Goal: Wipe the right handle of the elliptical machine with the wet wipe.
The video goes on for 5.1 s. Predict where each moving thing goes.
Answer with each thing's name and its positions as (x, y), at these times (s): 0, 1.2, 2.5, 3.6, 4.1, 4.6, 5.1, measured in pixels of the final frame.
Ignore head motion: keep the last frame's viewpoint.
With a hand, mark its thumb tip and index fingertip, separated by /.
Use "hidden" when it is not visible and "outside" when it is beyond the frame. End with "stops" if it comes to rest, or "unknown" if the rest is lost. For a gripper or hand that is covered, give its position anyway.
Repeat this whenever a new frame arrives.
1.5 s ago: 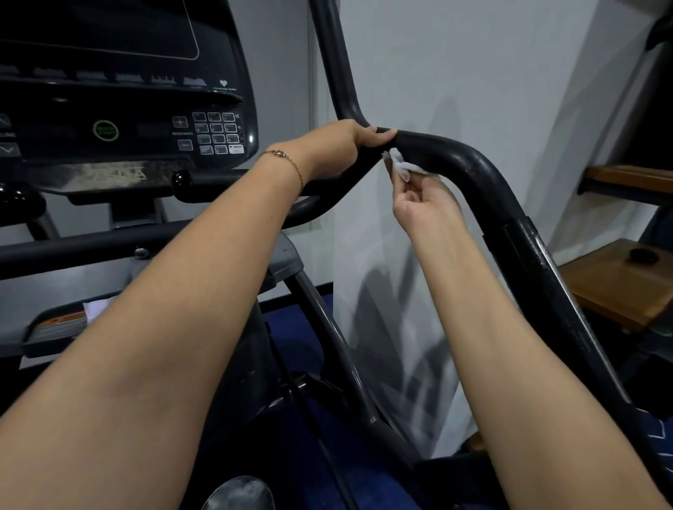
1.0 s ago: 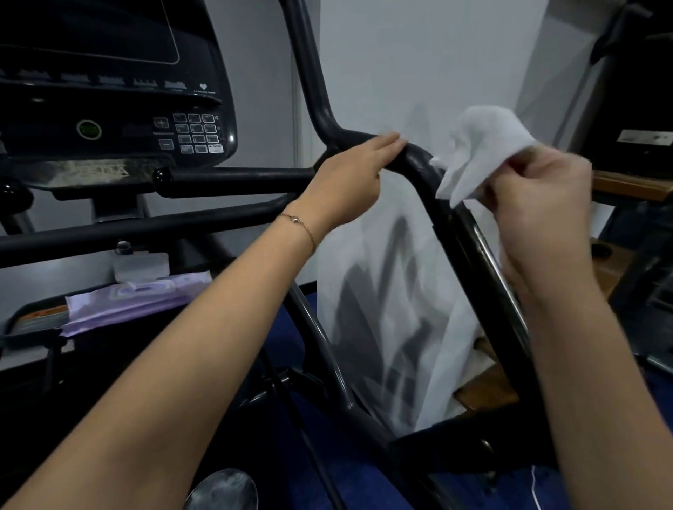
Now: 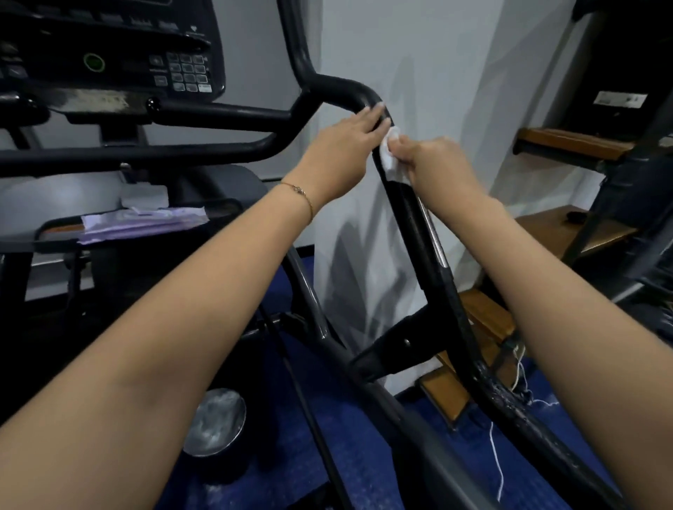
white wet wipe: (391, 155) (402, 200) (386, 176) (400, 198) (417, 230) (441, 242) (430, 234)
left hand: (352, 137)/(390, 103) (342, 137)/(388, 111) (321, 135)/(390, 115) (336, 140)/(390, 114) (355, 186)/(401, 145) stops
right hand: (404, 153)/(392, 146) (426, 209)/(406, 183) (402, 167)/(389, 169) (421, 214)/(418, 182) (431, 216)/(424, 218) (433, 237)/(434, 252) (431, 230)/(432, 249)

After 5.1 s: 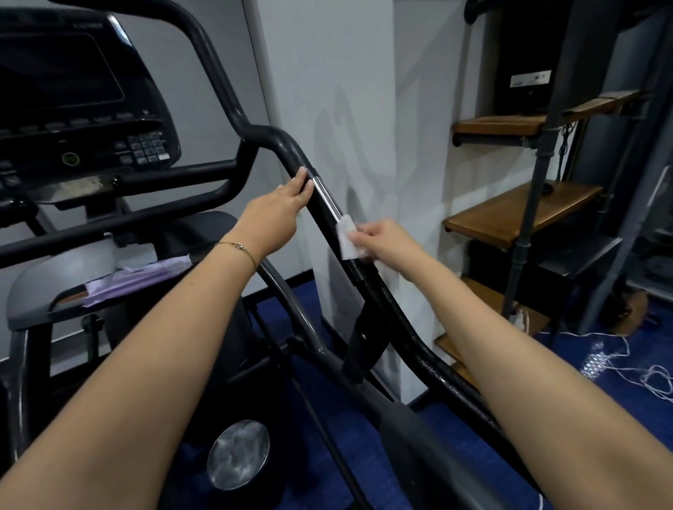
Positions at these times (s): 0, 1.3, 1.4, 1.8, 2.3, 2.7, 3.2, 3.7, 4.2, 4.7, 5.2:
white wet wipe: (349, 238) (299, 187) (291, 179) (302, 181) (284, 255) (304, 218) (313, 234) (326, 256) (334, 277) (350, 259) (365, 283)
left hand: (277, 208)/(313, 174) (256, 172)/(296, 145) (257, 172)/(293, 148) (299, 173)/(298, 175) (271, 249)/(277, 248) (296, 208)/(314, 207) (309, 217)/(330, 216) (326, 246)/(347, 237) (331, 261)/(354, 257) (339, 233)/(354, 226) (301, 231)/(331, 196)
right hand: (349, 234)/(354, 250) (318, 189)/(312, 192) (307, 175)/(304, 189) (304, 184)/(307, 191) (341, 253)/(342, 224) (338, 246)/(342, 224) (337, 246)/(342, 224) (340, 236)/(329, 207) (357, 233)/(329, 211) (365, 250)/(362, 235) (370, 282)/(366, 280)

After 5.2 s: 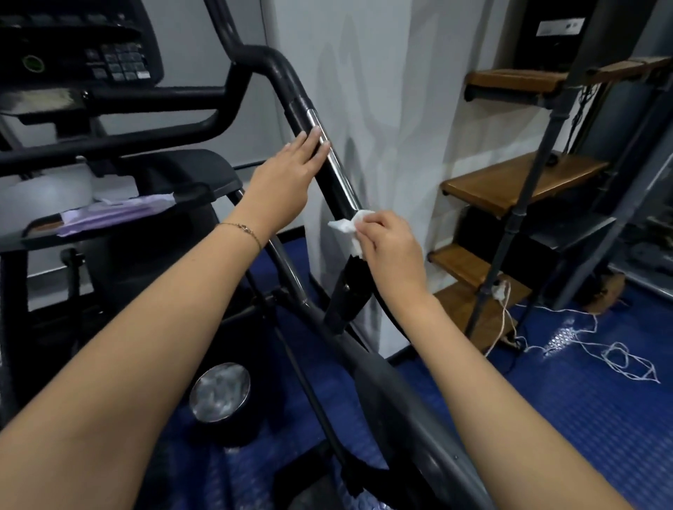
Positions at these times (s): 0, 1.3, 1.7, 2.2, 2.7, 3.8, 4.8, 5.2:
white wet wipe: (353, 229) (352, 237) (370, 282) (357, 254) (366, 258) (408, 327) (421, 352) (412, 339)
left hand: (290, 168)/(326, 132) (312, 211)/(345, 171) (325, 219)/(354, 187) (331, 225)/(353, 188) (322, 224)/(353, 196) (333, 238)/(358, 202) (336, 241)/(358, 204) (339, 251)/(358, 209)
right hand: (359, 229)/(354, 227) (358, 227)/(365, 225) (380, 273)/(389, 274) (366, 247)/(376, 258) (364, 255)/(391, 257) (405, 320)/(437, 320) (435, 340)/(452, 346) (443, 347)/(426, 339)

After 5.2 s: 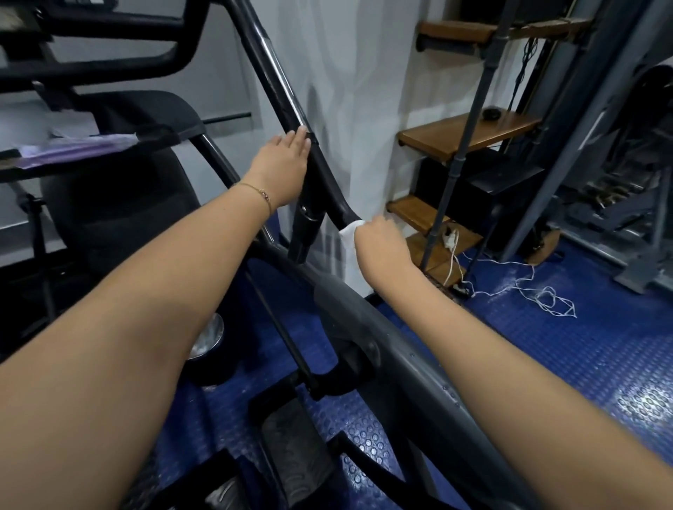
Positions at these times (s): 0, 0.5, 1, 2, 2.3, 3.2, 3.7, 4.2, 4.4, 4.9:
white wet wipe: (350, 233) (391, 226) (397, 261) (396, 256) (411, 265) (445, 299) (447, 305) (478, 327) (474, 322) (495, 339)
left hand: (292, 166)/(308, 130) (294, 164)/(307, 129) (300, 162)/(310, 135) (317, 222)/(352, 201) (325, 221)/(352, 198) (353, 251)/(384, 224) (354, 250)/(381, 228) stops
right hand: (373, 237)/(362, 235) (381, 212)/(386, 229) (398, 252)/(397, 254) (401, 258)/(402, 257) (411, 260)/(406, 255) (455, 303)/(436, 298) (454, 310)/(439, 305) (499, 331)/(470, 327) (491, 325)/(468, 321) (511, 346)/(492, 339)

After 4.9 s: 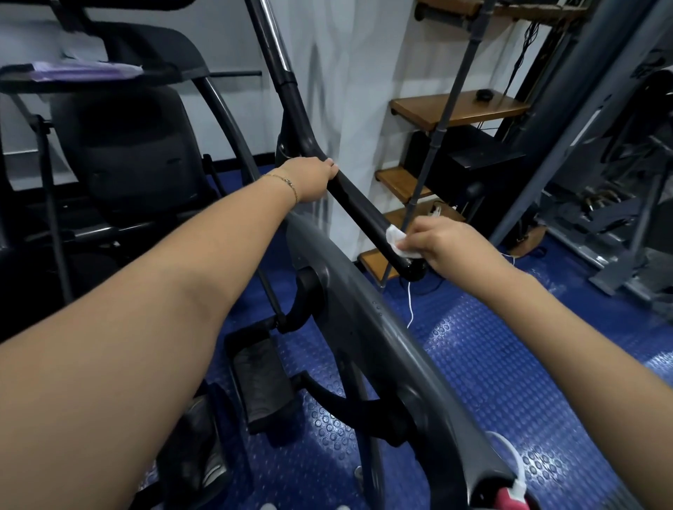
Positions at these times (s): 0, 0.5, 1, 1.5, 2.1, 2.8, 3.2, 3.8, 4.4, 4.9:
white wet wipe: (400, 242) (370, 218) (300, 218) (294, 154) (313, 180) (368, 243) (382, 245) (393, 258) (350, 194) (348, 208)
left hand: (309, 173)/(334, 162) (333, 178)/(341, 164) (298, 217)/(306, 214) (302, 164)/(307, 156) (315, 183)/(322, 176) (368, 249)/(379, 243) (378, 257)/(386, 249) (386, 297)/(391, 254) (343, 194)/(359, 188) (281, 169)/(309, 143)
right hand: (408, 245)/(400, 245) (380, 216)/(366, 216) (351, 189)/(345, 177) (356, 208)/(349, 199) (356, 203)/(351, 201) (354, 198)/(351, 195) (354, 198)/(351, 195) (353, 196)/(350, 194) (352, 201)/(351, 180) (357, 207)/(361, 187)

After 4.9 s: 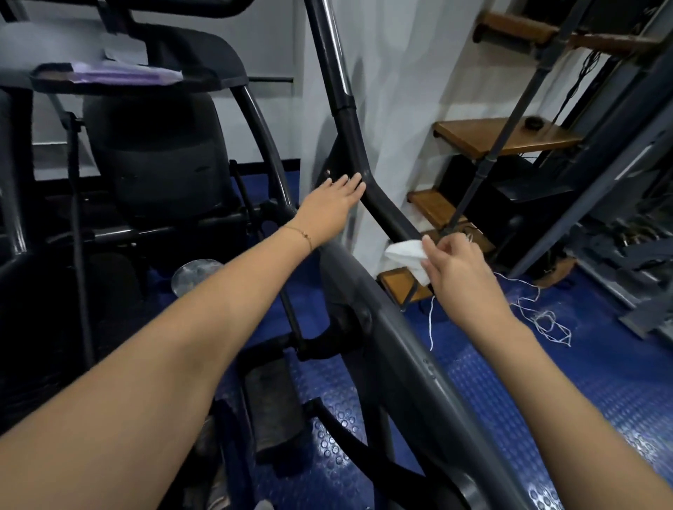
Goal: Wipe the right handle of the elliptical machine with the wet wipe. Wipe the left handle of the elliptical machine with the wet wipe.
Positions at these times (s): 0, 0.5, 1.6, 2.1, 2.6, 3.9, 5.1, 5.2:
white wet wipe: (411, 259) (398, 243) (323, 78) outside outside (193, 123) (72, 317) (39, 335)
left hand: (332, 203)/(365, 176) (325, 200)/(365, 175) (318, 144)/(320, 109) (343, 103)/(337, 74) (336, 106)/(336, 67) (175, 102)/(182, 100) (62, 305)/(49, 292) (32, 324)/(11, 314)
right hand: (424, 260)/(427, 235) (424, 249)/(427, 216) (340, 86)/(333, 72) outside outside (195, 112)/(197, 118) (70, 302)/(60, 298) (36, 320)/(23, 322)

